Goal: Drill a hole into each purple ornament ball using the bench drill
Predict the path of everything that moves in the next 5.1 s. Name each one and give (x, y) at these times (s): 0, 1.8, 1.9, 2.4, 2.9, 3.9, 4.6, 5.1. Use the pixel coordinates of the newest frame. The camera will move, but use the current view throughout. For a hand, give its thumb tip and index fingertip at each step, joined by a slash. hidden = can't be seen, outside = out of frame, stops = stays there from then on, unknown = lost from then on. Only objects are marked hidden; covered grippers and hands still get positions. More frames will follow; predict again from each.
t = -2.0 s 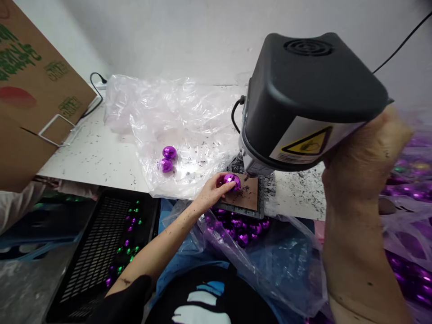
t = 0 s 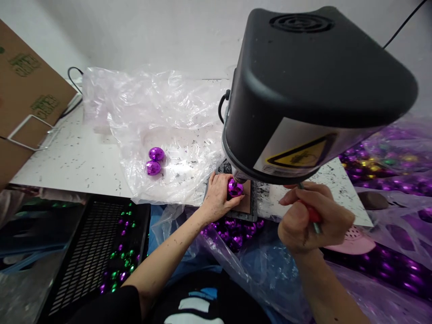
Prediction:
purple ornament ball: (157, 155) (160, 149) (181, 162) (226, 185) (232, 189) (229, 186) (221, 179) (232, 185)
drill feed lever with red knob: (311, 214) hidden (384, 102) (373, 102) (380, 102) hidden (356, 110) (356, 110)
left hand: (241, 194)/(236, 181) (170, 154)/(168, 144) (184, 162)/(186, 155) (232, 191)/(228, 176) (237, 193)/(232, 178) (237, 191)/(230, 175) (225, 181)/(222, 167) (238, 190)/(234, 173)
right hand: (287, 200)/(286, 190) (377, 90)/(331, 126) (386, 87)/(329, 124) (383, 92)/(324, 121) (386, 90)/(327, 120) (262, 198)/(274, 184) (273, 201)/(275, 186) (274, 202)/(270, 189)

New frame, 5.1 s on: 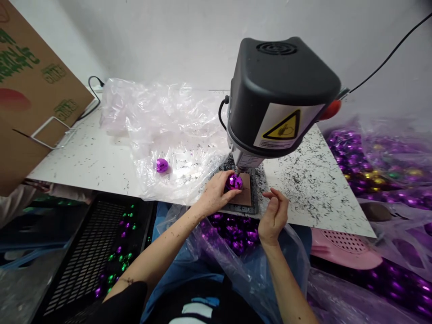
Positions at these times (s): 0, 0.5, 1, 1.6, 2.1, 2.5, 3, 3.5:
drill feed lever with red knob: (331, 109) (331, 109) (331, 109) (331, 109) (336, 137) (341, 162) (306, 191) (295, 187)
right hand: (275, 200)/(271, 190) (277, 197)/(270, 190) (275, 199)/(267, 193) (338, 165)/(331, 150) (348, 78)/(320, 90) (315, 153)/(309, 154) (291, 181)/(285, 183) (293, 180)/(281, 180)

